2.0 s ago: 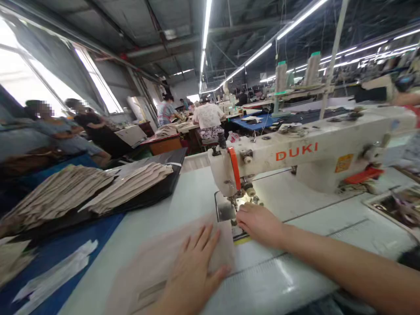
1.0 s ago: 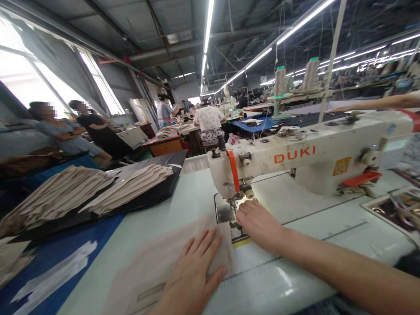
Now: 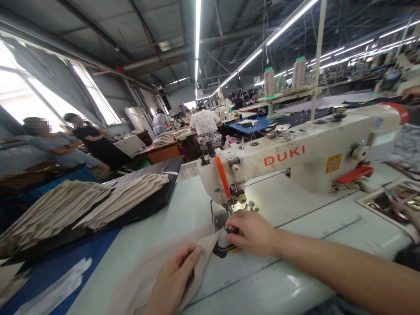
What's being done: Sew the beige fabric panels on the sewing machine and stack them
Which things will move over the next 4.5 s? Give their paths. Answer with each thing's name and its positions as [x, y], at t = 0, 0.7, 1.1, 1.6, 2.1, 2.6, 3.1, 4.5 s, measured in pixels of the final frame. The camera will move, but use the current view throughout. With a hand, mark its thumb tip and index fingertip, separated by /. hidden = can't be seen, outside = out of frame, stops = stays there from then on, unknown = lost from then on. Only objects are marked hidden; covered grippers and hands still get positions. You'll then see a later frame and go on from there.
beige fabric panel with zipper: [163, 273] [162, 274] [170, 268] [162, 278] [170, 277] stops
left hand: [206, 248]/[204, 259] [205, 243]/[203, 255] [201, 241]/[209, 235] [217, 268]/[218, 241] [98, 289]/[109, 276] outside outside [220, 252]/[228, 241]
right hand: [226, 237]/[227, 232] [226, 263]/[235, 265] [225, 277]/[245, 278] [228, 261]/[223, 267] [230, 261]/[219, 267] [233, 255]/[226, 258] [233, 254]/[225, 258] [221, 230]/[229, 242]

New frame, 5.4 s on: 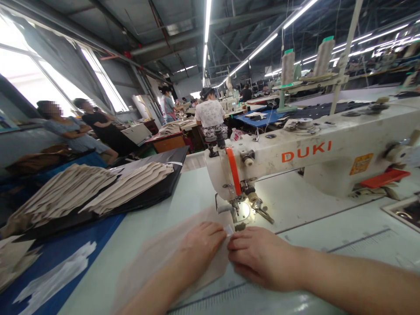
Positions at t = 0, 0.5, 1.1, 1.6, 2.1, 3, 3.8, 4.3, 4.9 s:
beige fabric panel with zipper: [176, 261] [177, 253] [183, 244] [184, 243] [182, 248] [178, 257] [189, 237] [190, 235] [189, 232]
small white label: [229, 233] [231, 231] [232, 231] [233, 231] [235, 224] hidden hidden hidden hidden
left hand: [221, 235]/[226, 242] [225, 232]/[229, 237] [218, 232]/[231, 233] [219, 231]/[232, 233] [220, 232]/[232, 233] [225, 243]/[233, 229] [232, 227]/[238, 217] [233, 226]/[238, 217] [233, 220]/[236, 211]
right hand: [237, 272]/[235, 269] [234, 273]/[235, 266] [234, 271]/[237, 266] [234, 271]/[237, 266] [242, 234]/[244, 238] [237, 234]/[239, 236] [241, 221]/[243, 224] stops

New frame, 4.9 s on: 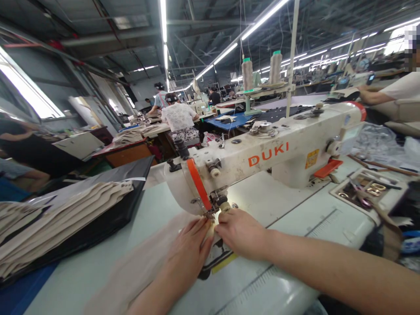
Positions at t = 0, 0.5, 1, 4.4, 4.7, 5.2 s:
beige fabric panel with zipper: [156, 267] outside hidden [61, 221] stops
left hand: [209, 235]/[213, 223] [183, 295]/[181, 253] unknown
right hand: [219, 236]/[222, 237] [217, 252]/[220, 258] [216, 266]/[216, 278] [218, 267]/[217, 276] [215, 266]/[216, 274] [215, 258]/[220, 268]

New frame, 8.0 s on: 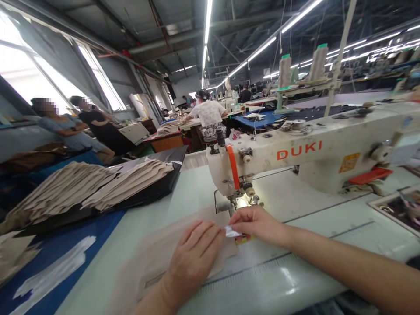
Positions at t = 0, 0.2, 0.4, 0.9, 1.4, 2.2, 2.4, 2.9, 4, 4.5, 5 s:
beige fabric panel with zipper: [174, 267] [174, 267] [174, 267] [175, 255] [175, 251] [181, 238] [182, 238] [182, 239] [186, 241] [188, 243] [181, 235]
left hand: [220, 244]/[227, 234] [228, 243]/[233, 232] [227, 241]/[234, 234] [218, 229]/[224, 234] [219, 227]/[226, 234] [220, 230]/[229, 232] [222, 231]/[230, 232] [220, 229]/[230, 232] [231, 227]/[233, 213] [234, 234]/[236, 218] [230, 210]/[230, 207]
right hand: [227, 229]/[229, 231] [226, 227]/[229, 231] [225, 221]/[228, 230] [235, 258]/[237, 263] [235, 261]/[238, 263] [236, 272]/[244, 269] [236, 272]/[244, 269] [237, 267]/[244, 268] [237, 217]/[237, 218] stops

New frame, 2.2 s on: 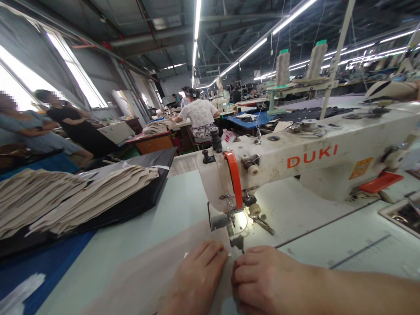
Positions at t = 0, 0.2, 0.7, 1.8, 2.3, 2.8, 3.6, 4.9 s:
beige fabric panel with zipper: [165, 276] [166, 275] [166, 277] [173, 276] [175, 278] [165, 267] [171, 278] [176, 264]
left hand: [218, 258]/[228, 257] [220, 259]/[229, 257] [217, 256]/[229, 256] [230, 247]/[231, 228] [233, 258]/[235, 235] [227, 226]/[227, 221] [234, 251]/[236, 230] [233, 248]/[236, 229]
right hand: outside/[250, 309] outside/[249, 309] [240, 309]/[249, 308] [237, 235]/[236, 235] [237, 236]/[238, 234] [238, 232]/[240, 235] [239, 233]/[241, 234] [240, 234]/[243, 237]

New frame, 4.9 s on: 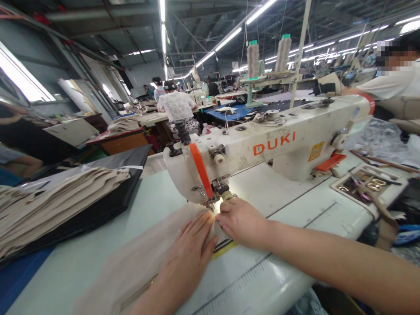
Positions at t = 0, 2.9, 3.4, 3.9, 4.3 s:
beige fabric panel with zipper: [152, 264] [48, 209] stops
right hand: [219, 224]/[222, 227] [217, 253]/[212, 261] [219, 246]/[214, 253] stops

